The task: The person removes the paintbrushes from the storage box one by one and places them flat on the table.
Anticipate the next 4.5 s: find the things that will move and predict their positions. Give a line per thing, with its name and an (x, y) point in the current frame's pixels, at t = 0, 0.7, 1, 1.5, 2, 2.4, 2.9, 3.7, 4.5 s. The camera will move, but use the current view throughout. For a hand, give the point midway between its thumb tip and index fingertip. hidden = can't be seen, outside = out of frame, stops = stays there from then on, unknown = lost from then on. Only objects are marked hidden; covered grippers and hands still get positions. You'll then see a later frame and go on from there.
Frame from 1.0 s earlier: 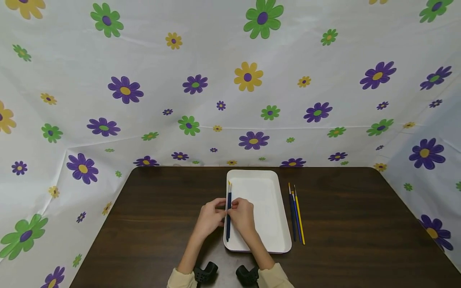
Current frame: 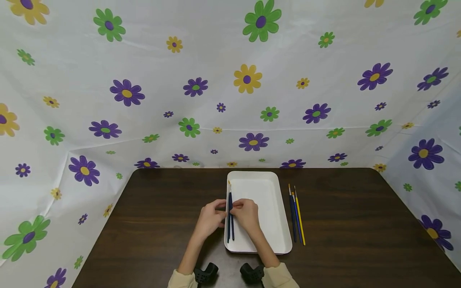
thick dark blue paintbrush: (231, 210) (250, 208) (258, 205) (274, 201) (290, 198) (304, 202) (307, 208) (305, 211) (300, 210)
right hand: (236, 210) (254, 207) (261, 205) (277, 200) (293, 199) (308, 201) (312, 207) stops

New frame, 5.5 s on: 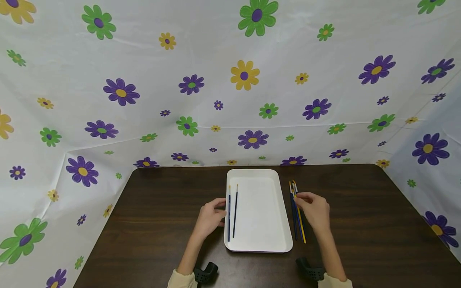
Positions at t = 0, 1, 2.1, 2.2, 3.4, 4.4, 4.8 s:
right hand: (300, 198) (259, 203) (243, 212) (242, 212) (232, 214) (234, 215) (236, 214)

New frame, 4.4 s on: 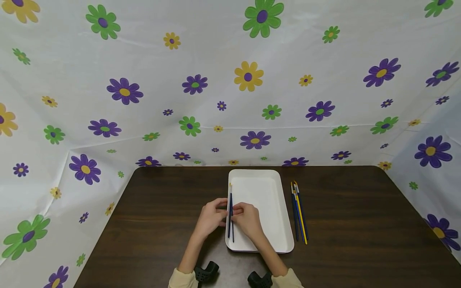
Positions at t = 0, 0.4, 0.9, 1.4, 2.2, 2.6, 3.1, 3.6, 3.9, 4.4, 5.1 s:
thin blue paintbrush: (232, 212) (234, 211) (237, 209) (248, 205) (267, 199) (282, 197) (299, 194) (310, 201) (314, 206) (313, 211) (310, 212)
right hand: (235, 215) (237, 214) (241, 211) (251, 206) (269, 199) (285, 197) (302, 196) (313, 201) (316, 206) (316, 211) (315, 211)

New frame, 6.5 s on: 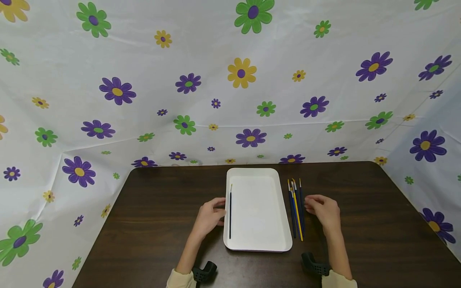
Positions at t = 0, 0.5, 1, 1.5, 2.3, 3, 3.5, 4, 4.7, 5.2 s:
right hand: (311, 200) (300, 194) (280, 196) (260, 205) (236, 215) (232, 216) (231, 217) (231, 218) (231, 224) (236, 220)

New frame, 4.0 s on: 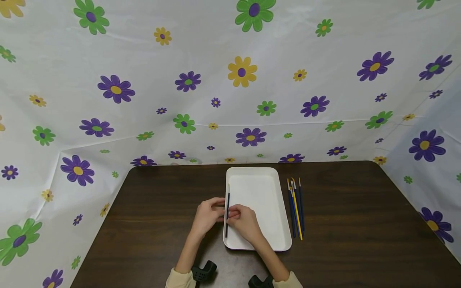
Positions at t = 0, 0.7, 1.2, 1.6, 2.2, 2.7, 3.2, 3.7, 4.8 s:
dark blue paintbrush with pale tip: (228, 210) (227, 212) (233, 210) (247, 203) (281, 190) (291, 190) (302, 195) (308, 200) (308, 206)
right hand: (230, 217) (230, 223) (235, 219) (250, 209) (284, 196) (295, 196) (307, 200) (313, 205) (315, 210)

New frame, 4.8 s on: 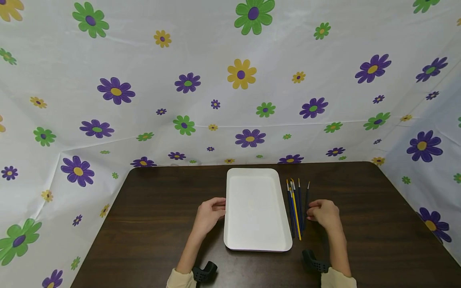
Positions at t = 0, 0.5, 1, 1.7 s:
right hand: (314, 211) (310, 204) (290, 203) (284, 202)

